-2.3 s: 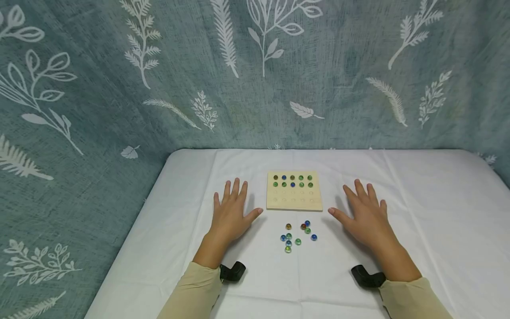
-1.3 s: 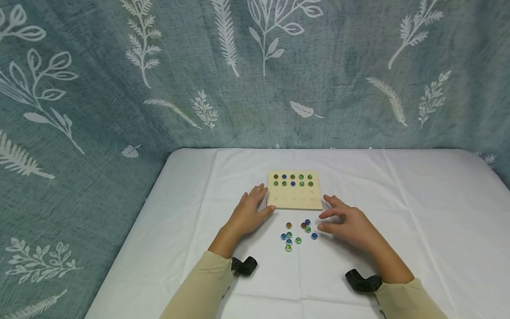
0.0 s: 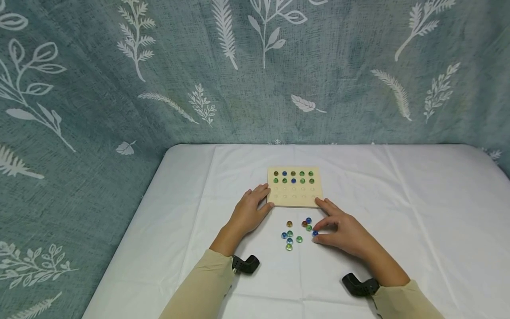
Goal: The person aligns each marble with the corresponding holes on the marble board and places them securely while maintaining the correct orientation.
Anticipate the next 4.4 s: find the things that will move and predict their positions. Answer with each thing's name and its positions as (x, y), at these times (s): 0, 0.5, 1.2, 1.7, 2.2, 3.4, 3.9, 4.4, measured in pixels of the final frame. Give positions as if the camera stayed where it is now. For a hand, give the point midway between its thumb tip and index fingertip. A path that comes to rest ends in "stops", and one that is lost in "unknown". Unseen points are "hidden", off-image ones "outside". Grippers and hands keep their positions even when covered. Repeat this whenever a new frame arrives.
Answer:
blue glass marble: (316, 233) (316, 232) (321, 202) (319, 183) (316, 185) (313, 188) stops
right hand: (317, 234) (317, 233) (322, 203) (322, 182) (318, 184) (316, 186) (316, 187) (318, 180)

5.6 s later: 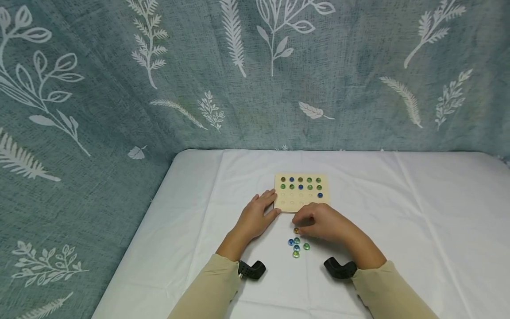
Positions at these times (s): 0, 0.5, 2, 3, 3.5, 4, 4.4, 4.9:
amber glass marble: (296, 230) (297, 230) (300, 213) (311, 193) stops
right hand: (298, 226) (299, 229) (302, 212) (316, 193) (315, 195) (315, 195) (315, 192) (304, 206)

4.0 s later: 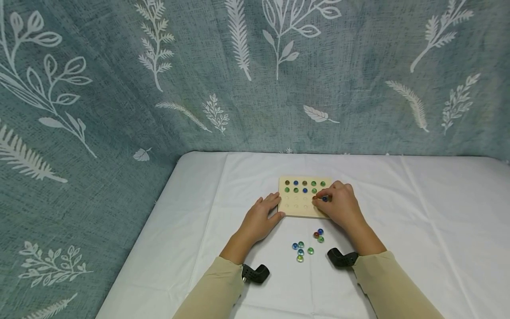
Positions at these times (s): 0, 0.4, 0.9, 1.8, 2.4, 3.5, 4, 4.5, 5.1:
blue glass marble: (295, 246) (295, 246) (295, 246) (294, 244) (292, 242) (309, 191) (306, 194) stops
right hand: (319, 198) (320, 196) (309, 209) (300, 241) (298, 242) (313, 191) (310, 195) stops

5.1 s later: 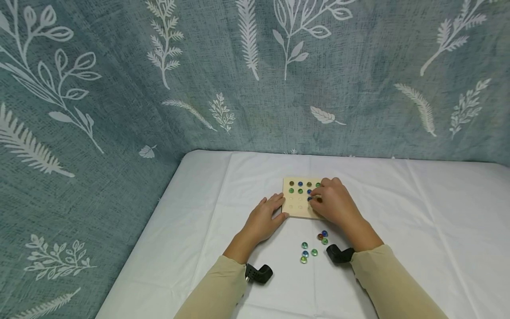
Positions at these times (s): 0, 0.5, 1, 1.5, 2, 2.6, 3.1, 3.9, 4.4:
right hand: (315, 197) (320, 196) (329, 203) (330, 212) (326, 222) (326, 229) (327, 232) (326, 232) (325, 226)

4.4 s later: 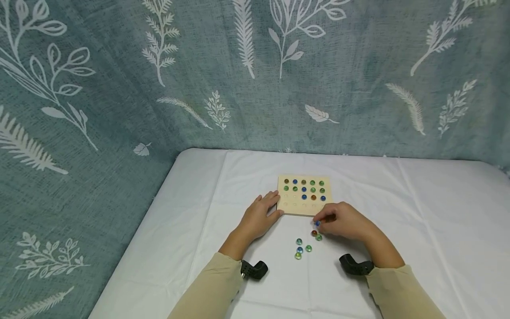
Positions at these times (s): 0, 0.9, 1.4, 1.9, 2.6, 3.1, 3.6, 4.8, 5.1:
blue glass marble: (317, 223) (302, 191) (297, 194) stops
right hand: (320, 223) (304, 190) (300, 196) (299, 197) (308, 190) (314, 196) (323, 206) (323, 233) (322, 235)

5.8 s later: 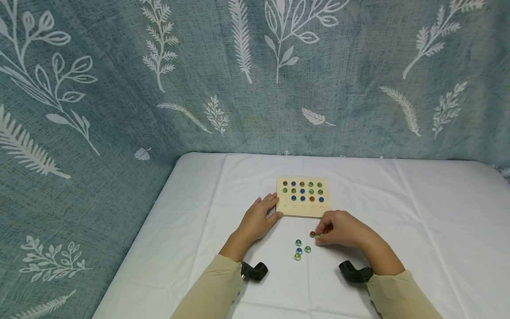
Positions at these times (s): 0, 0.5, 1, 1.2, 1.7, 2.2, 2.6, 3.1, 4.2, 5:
green glass marble: (317, 237) (319, 237) (321, 238) (320, 236) (309, 203) (290, 191) (286, 195) stops
right hand: (320, 236) (321, 237) (323, 238) (323, 236) (312, 201) (292, 191) (288, 194) (288, 196) (311, 191) (325, 208)

